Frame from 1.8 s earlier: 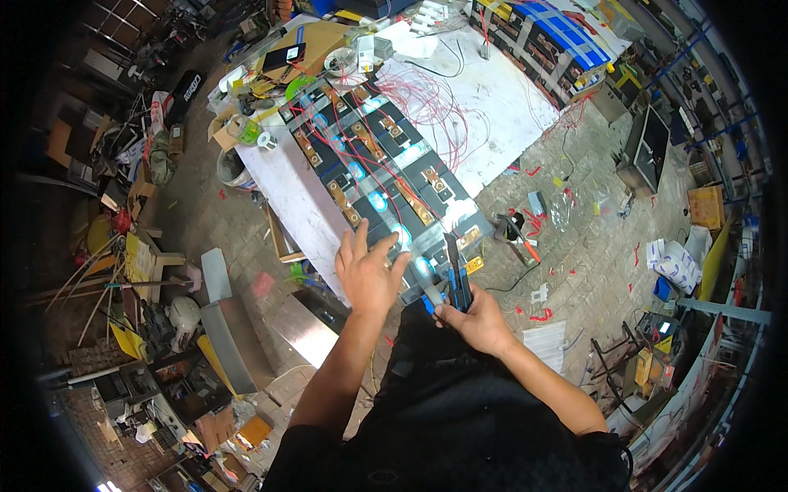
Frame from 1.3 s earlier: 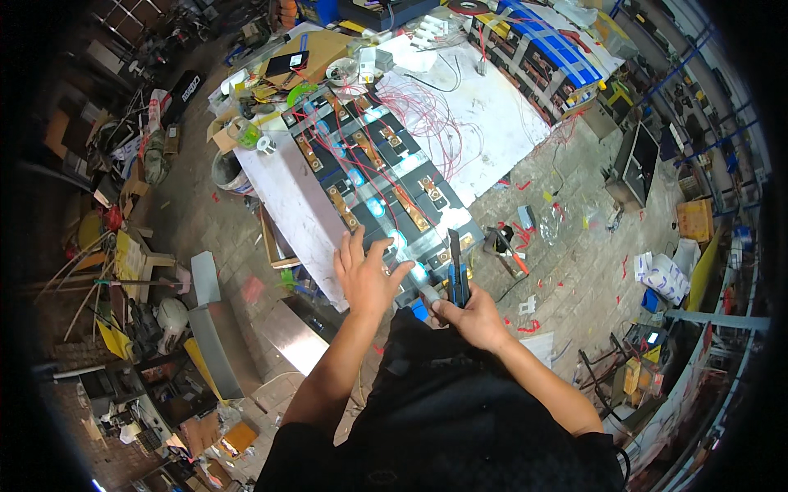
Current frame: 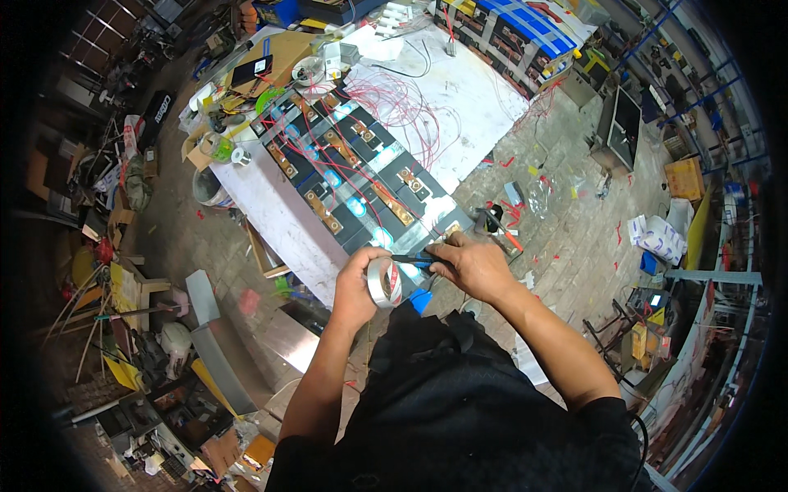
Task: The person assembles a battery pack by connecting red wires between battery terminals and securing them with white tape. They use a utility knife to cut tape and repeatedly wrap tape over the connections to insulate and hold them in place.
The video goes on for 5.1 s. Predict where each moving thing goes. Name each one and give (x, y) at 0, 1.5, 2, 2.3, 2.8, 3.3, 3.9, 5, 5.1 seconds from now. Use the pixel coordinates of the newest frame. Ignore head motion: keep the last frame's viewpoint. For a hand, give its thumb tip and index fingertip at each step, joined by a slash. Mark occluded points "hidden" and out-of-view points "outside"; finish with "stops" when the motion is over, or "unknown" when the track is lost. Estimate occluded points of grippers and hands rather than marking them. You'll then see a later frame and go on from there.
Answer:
blue and black utility knife: (420, 262) (527, 284) (533, 291) (530, 289) (533, 288) (497, 265) (427, 189) (416, 187) (421, 186)
roll of white tape: (384, 282) (483, 303) (485, 304) (482, 300) (474, 294) (476, 271) (440, 209) stops
left hand: (388, 262)/(387, 256) (416, 237)/(411, 217) (406, 209)/(404, 192) (404, 207)/(403, 187) (437, 260)/(445, 265) (430, 278)/(429, 283) (422, 232)/(413, 242) (420, 247)/(426, 230) (422, 247)/(430, 229)
right hand: (434, 270)/(434, 250) (488, 309)/(509, 307) (491, 312)/(509, 310) (487, 308)/(506, 308) (486, 304)/(505, 306) (476, 280)/(494, 271) (443, 208)/(457, 188) (440, 204)/(447, 186) (441, 205)/(451, 186)

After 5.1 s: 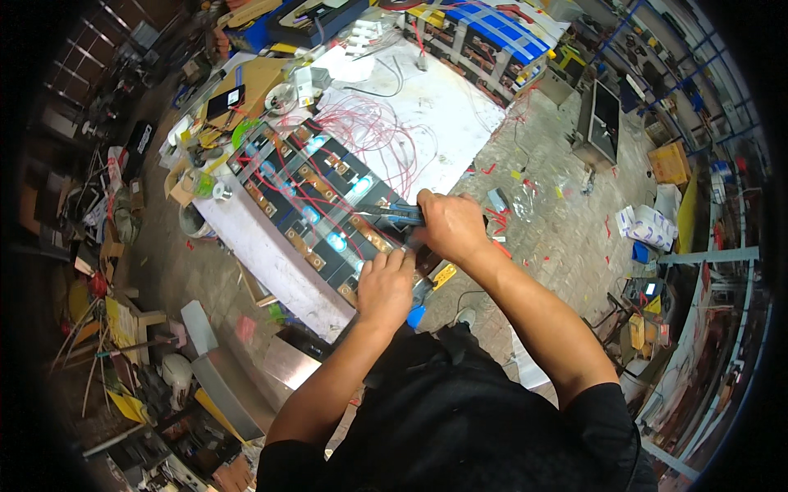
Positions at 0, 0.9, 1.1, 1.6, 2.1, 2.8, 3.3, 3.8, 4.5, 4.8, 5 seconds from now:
blue and black utility knife: (398, 214) (409, 198) (428, 184) (472, 269) (429, 256) (499, 216) (535, 268) (498, 332) (466, 311) (422, 324) (407, 327)
roll of white tape: (417, 236) (417, 228) (416, 227) (412, 217) (413, 218) (405, 214) (468, 277) (475, 351) (408, 322) (372, 330) (362, 333)
left hand: (405, 275)/(410, 255) (412, 252)/(406, 241) (423, 234)/(410, 221) (405, 230)/(395, 231) (411, 234)/(400, 237) (397, 232)/(388, 230) (451, 286)/(450, 269) (454, 354)/(453, 341) (374, 336)/(382, 314) (348, 337)/(353, 316) (343, 337)/(343, 318)
right hand: (419, 231)/(427, 212) (411, 221)/(424, 203) (417, 208)/(432, 202) (467, 291)/(477, 279) (425, 274)/(443, 277) (486, 226)/(488, 241) (512, 287)/(521, 270) (492, 365)/(489, 345) (433, 335)/(447, 330) (388, 349)/(405, 334) (381, 351)/(390, 333)

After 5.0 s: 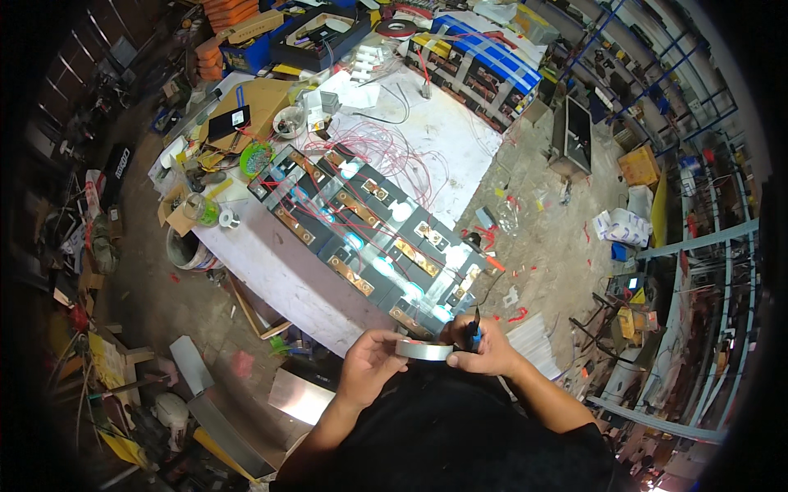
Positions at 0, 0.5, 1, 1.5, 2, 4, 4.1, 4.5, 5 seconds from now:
blue and black utility knife: (474, 335) (454, 302) (458, 203) (447, 203) stops
roll of white tape: (424, 349) (409, 330) (393, 334) (338, 352) (348, 353) (389, 290) (389, 290) hidden hidden
left hand: (404, 356)/(400, 338) (394, 343)/(382, 324) (383, 355)/(365, 337) (325, 370)/(312, 357) (327, 365)/(321, 349) (353, 255)/(349, 252) stops
right hand: (447, 362)/(451, 345) (440, 338)/(430, 322) (446, 209)/(455, 211) (444, 216)/(455, 208) (458, 257)/(456, 238) (381, 291)/(398, 286) (381, 289)/(398, 283) (380, 288)/(389, 279) (377, 289)/(384, 283)

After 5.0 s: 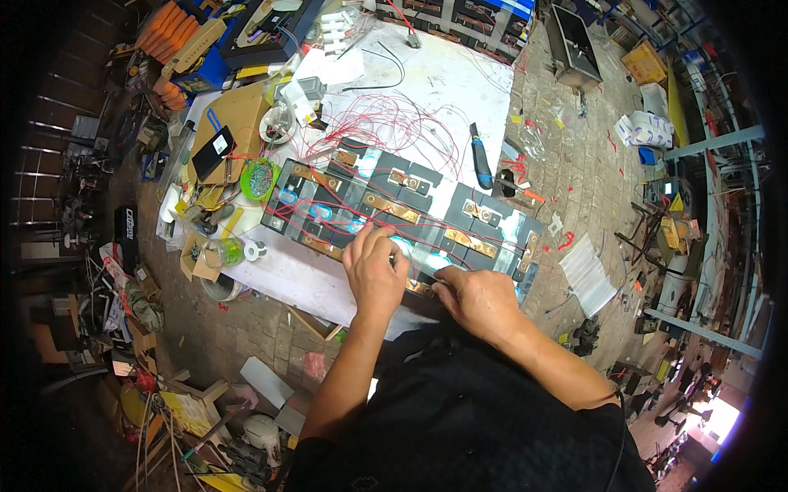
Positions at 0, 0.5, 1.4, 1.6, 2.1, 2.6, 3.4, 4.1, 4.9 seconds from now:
blue and black utility knife: (480, 157) (480, 157) (480, 157) (480, 157) (480, 157) (480, 157) (475, 159) (427, 241) (433, 246)
roll of white tape: hidden hidden hidden hidden hidden (446, 275) (426, 295) (422, 291) (375, 267)
left hand: (396, 252)/(394, 252) (405, 259)/(400, 247) (410, 271)/(416, 244) (409, 271)/(414, 246) (415, 289)/(416, 261) (438, 296)/(427, 268) (408, 289)/(400, 282) (404, 280)/(399, 272) (368, 254)/(362, 250)
right hand: (438, 290)/(443, 279) (439, 291)/(444, 279) (442, 289)/(443, 278) (441, 288)/(443, 277) (440, 285)/(441, 270) (441, 294)/(445, 268) (471, 170)/(489, 152) (454, 230)/(441, 215) (459, 231)/(455, 221)

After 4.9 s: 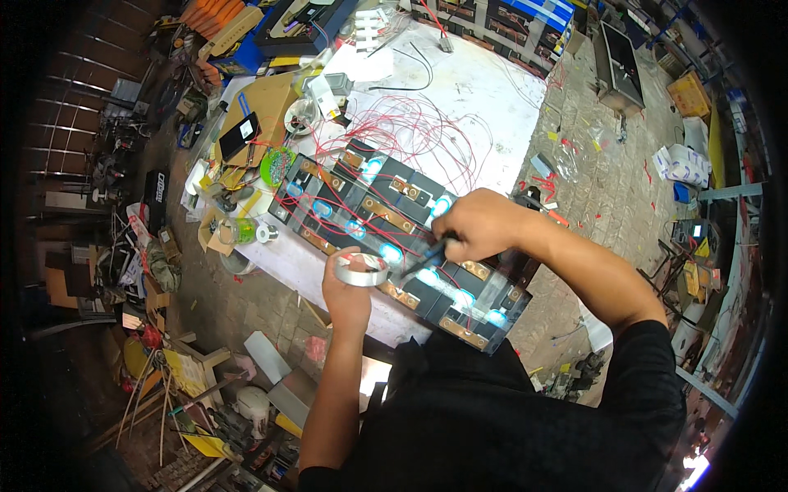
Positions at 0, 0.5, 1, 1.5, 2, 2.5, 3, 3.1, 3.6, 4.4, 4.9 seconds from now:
blue and black utility knife: (427, 257) (497, 181) (498, 179) (499, 178) (490, 177) (502, 177) (504, 153) (480, 212) (429, 348) (418, 378) (418, 392)
roll of white tape: (362, 269) (353, 320) (362, 319) (361, 308) (363, 282) stops
left hand: (361, 255)/(359, 249) (353, 305)/(349, 301) (358, 306)/(352, 302) (353, 311)/(350, 305) (356, 286)/(347, 275) (346, 326)/(346, 320) (361, 305)/(360, 299) (376, 287)/(373, 275) (412, 324)/(410, 317) (330, 343)/(331, 344) (373, 360)/(375, 353)
right hand: (454, 247)/(454, 235) (497, 175)/(499, 181) (498, 176)/(507, 179) (497, 183)/(513, 176) (512, 215)/(516, 208) (499, 186)/(514, 179) (504, 179)/(515, 163) (484, 245)/(494, 222) (433, 382)/(443, 357) (419, 395)/(422, 384) (425, 387)/(400, 409)

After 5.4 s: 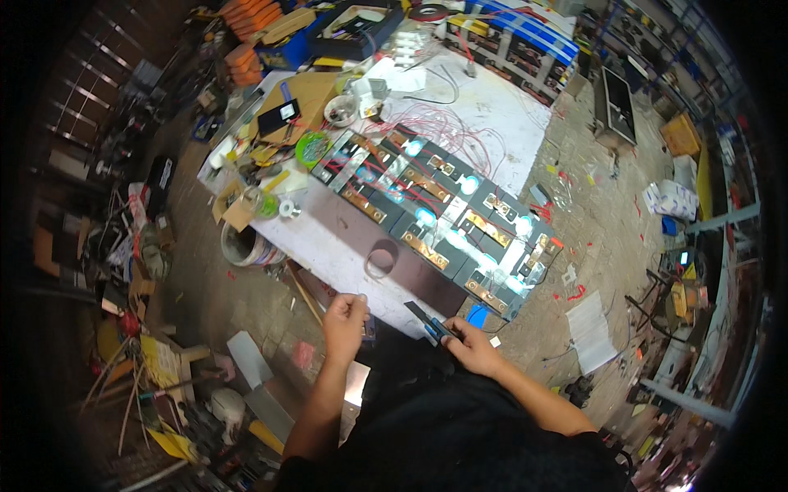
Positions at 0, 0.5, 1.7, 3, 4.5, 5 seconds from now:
blue and black utility knife: (433, 325) (428, 312) (433, 304) stops
thin red wire: (458, 204) (458, 204) (458, 204) (461, 205) (469, 204) (486, 199)
left hand: (362, 295)/(363, 301) (426, 221)/(434, 213) (434, 218)/(434, 211) (422, 202)/(420, 197) (458, 198)/(457, 193) (456, 198)/(447, 195)
right hand: (445, 340)/(443, 332) (433, 325)/(440, 317) (469, 260)/(478, 255) (487, 224)/(495, 227) (484, 224)/(484, 220) (513, 209)/(512, 207)

